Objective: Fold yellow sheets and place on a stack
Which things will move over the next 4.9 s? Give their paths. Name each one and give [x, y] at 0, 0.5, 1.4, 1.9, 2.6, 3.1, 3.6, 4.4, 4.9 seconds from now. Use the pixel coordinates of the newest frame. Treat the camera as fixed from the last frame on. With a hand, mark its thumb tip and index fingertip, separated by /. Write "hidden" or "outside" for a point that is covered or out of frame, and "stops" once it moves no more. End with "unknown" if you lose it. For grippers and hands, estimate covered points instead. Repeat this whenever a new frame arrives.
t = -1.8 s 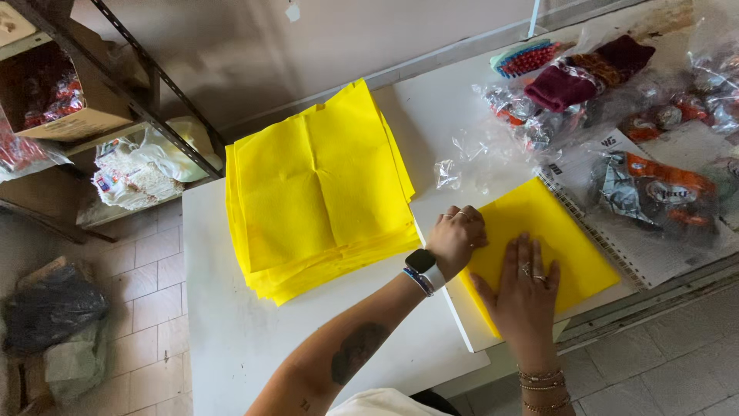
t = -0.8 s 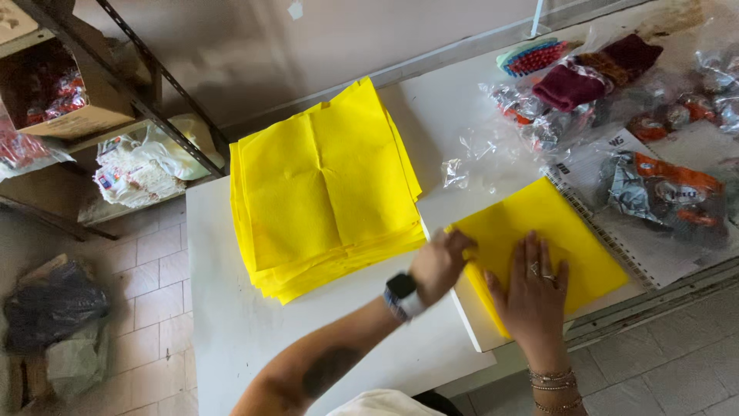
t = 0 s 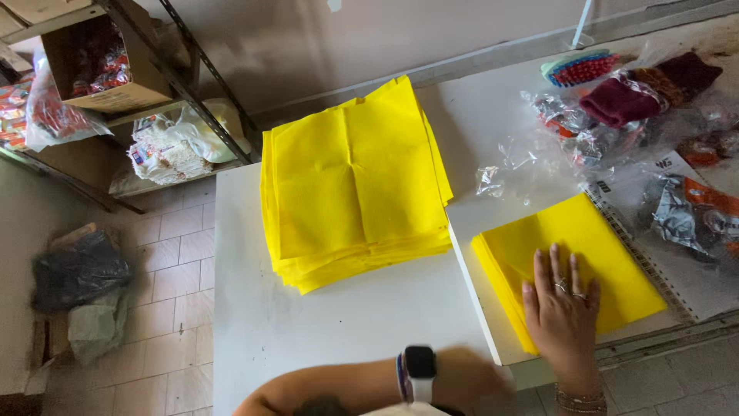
yellow cloth sheet: [352, 172] [352, 172] [352, 172] [352, 172] [352, 172] [351, 174] [351, 308] [345, 309] [303, 291]
left hand: [473, 414]/[507, 399] [544, 294]/[551, 247] [550, 343]/[547, 241] [547, 337]/[547, 247] [373, 246]/[368, 232] [369, 235]/[363, 236] [355, 365]/[350, 357] [270, 307]/[272, 312] [177, 338]/[186, 326]
right hand: [527, 293]/[539, 256] [533, 310]/[554, 275] [574, 265]/[578, 231] [553, 271]/[567, 230] [589, 271]/[619, 234] unknown

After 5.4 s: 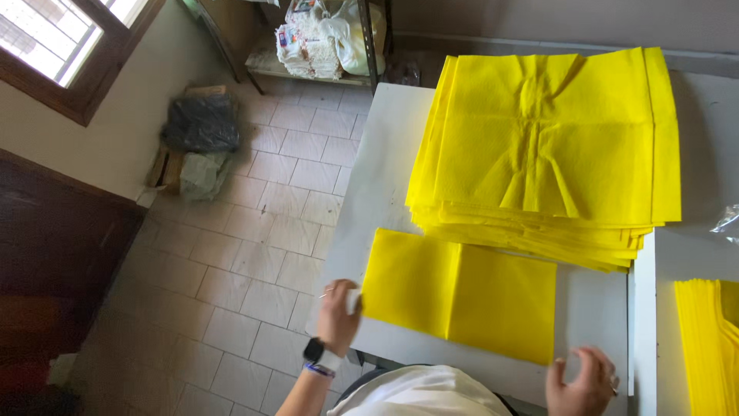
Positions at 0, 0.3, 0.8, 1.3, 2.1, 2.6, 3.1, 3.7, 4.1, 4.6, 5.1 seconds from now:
yellow cloth sheet: [457, 294] [458, 293] [459, 290] [459, 289] [464, 308] [461, 309] [469, 311] outside outside outside outside
left hand: [359, 302]/[358, 293] [456, 331]/[465, 296] [395, 305]/[388, 272] [449, 329]/[467, 316] [399, 272]/[424, 270] [410, 297]/[411, 290] [420, 306]/[417, 294] [657, 347]/[670, 340] outside outside outside/[722, 312]
right hand: [563, 361]/[576, 356] [460, 346]/[461, 310] [504, 355]/[515, 319] [513, 347]/[521, 322] [513, 319]/[527, 284] [503, 339]/[513, 324] [504, 353]/[509, 326] outside outside outside outside

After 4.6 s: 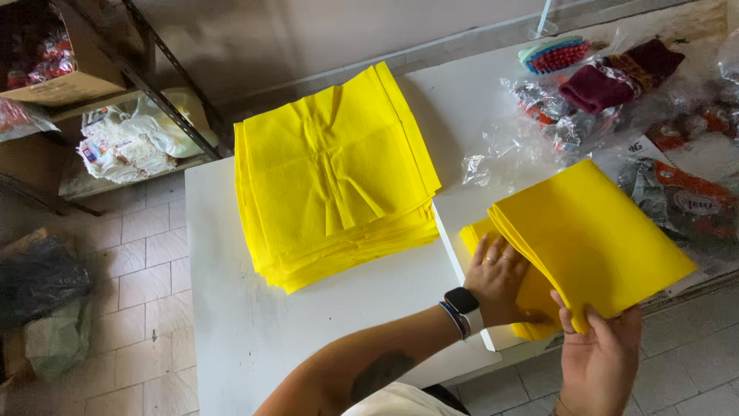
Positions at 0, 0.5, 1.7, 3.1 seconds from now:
yellow cloth sheet: [589, 240] [564, 249] [567, 253] [557, 254]
left hand: [552, 327]/[540, 248] [529, 321]/[493, 241] [481, 222]/[490, 213] [487, 277]/[539, 214]
right hand: [584, 311]/[610, 287] [558, 317]/[573, 310] [548, 319]/[606, 308] [598, 235]/[606, 248]

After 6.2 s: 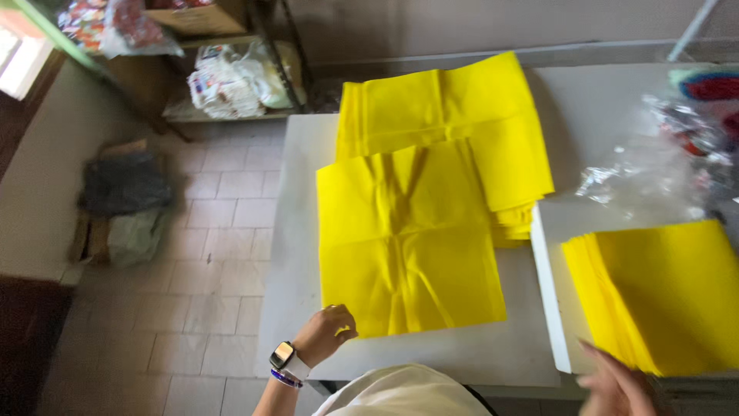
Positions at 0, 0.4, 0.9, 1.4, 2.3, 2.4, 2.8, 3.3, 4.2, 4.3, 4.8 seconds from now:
yellow cloth sheet: [404, 237] [401, 240] [405, 229] [397, 312] stops
left hand: [357, 332]/[355, 334] [322, 260]/[317, 256] [291, 252]/[286, 243] [321, 349]/[316, 339] [409, 344]/[412, 320] [410, 349]/[409, 310] [400, 344]/[381, 290] [371, 322]/[342, 284] [405, 321]/[405, 299] [404, 323]/[404, 299] [389, 321]/[370, 279]
right hand: [581, 373]/[586, 347] [485, 244]/[495, 236] [520, 247]/[520, 253] [488, 351]/[494, 351] [405, 332]/[392, 311] [394, 330]/[386, 304] [395, 320]/[404, 285] [420, 319]/[438, 281] [390, 312]/[388, 284] [381, 319]/[382, 287] [389, 325]/[400, 283]

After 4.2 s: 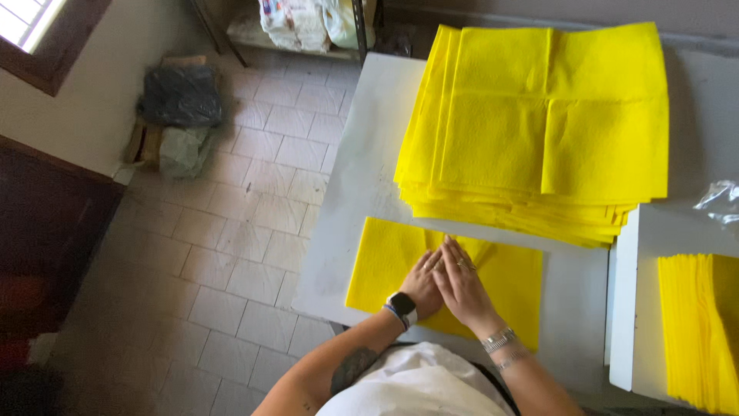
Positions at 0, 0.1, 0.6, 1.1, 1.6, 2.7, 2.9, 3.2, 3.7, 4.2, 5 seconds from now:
yellow cloth sheet: [446, 281] [446, 280] [446, 282] [447, 280] [447, 279] [453, 265] [455, 261] [472, 282] [486, 267] [454, 274] [425, 280]
left hand: [451, 289]/[456, 269] [449, 291]/[455, 268] [434, 286]/[423, 240] [409, 268]/[393, 233] [395, 263]/[374, 230] [441, 297]/[454, 273] [444, 270]/[452, 243] [440, 250]/[446, 245] [400, 251]/[402, 249] [430, 246]/[436, 249] [401, 232]/[401, 242]
right hand: [439, 277]/[443, 250] [429, 282]/[436, 250] [433, 290]/[453, 251] [463, 289]/[488, 254] [498, 294]/[527, 263] [481, 343]/[507, 304] [510, 323]/[515, 304] [580, 294]/[595, 306] [546, 252]/[554, 259] [450, 274]/[453, 259] [477, 278]/[489, 259]

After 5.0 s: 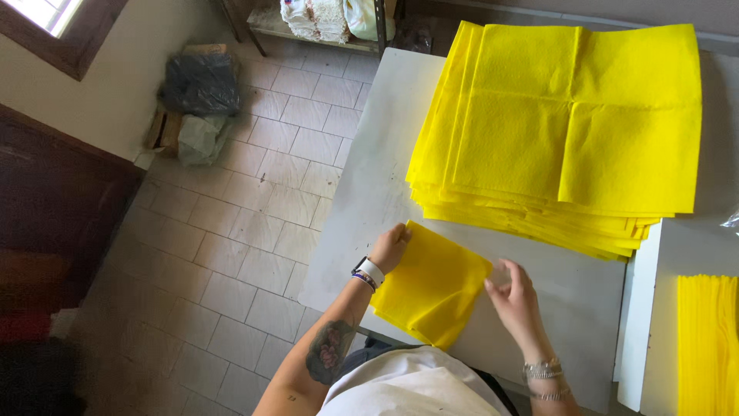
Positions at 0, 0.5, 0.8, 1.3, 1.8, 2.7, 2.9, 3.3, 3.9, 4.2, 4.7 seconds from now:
left hand: [411, 235]/[410, 244] [416, 250]/[412, 246] [418, 248]/[410, 240] [420, 247]/[423, 242] [422, 248]/[426, 238] [422, 247]/[428, 235] [421, 248]/[429, 236] [437, 258]/[440, 254] [457, 312]/[471, 296] [462, 333]/[483, 309] [462, 359]/[482, 307]
right hand: [485, 286]/[499, 268] [484, 271]/[484, 278] [484, 272]/[484, 277] [483, 270]/[483, 263] [476, 279]/[478, 275] [456, 310]/[481, 279] [458, 312]/[480, 278] [454, 325]/[477, 277] [447, 361]/[463, 317] [459, 364]/[459, 350] [474, 342]/[477, 336]

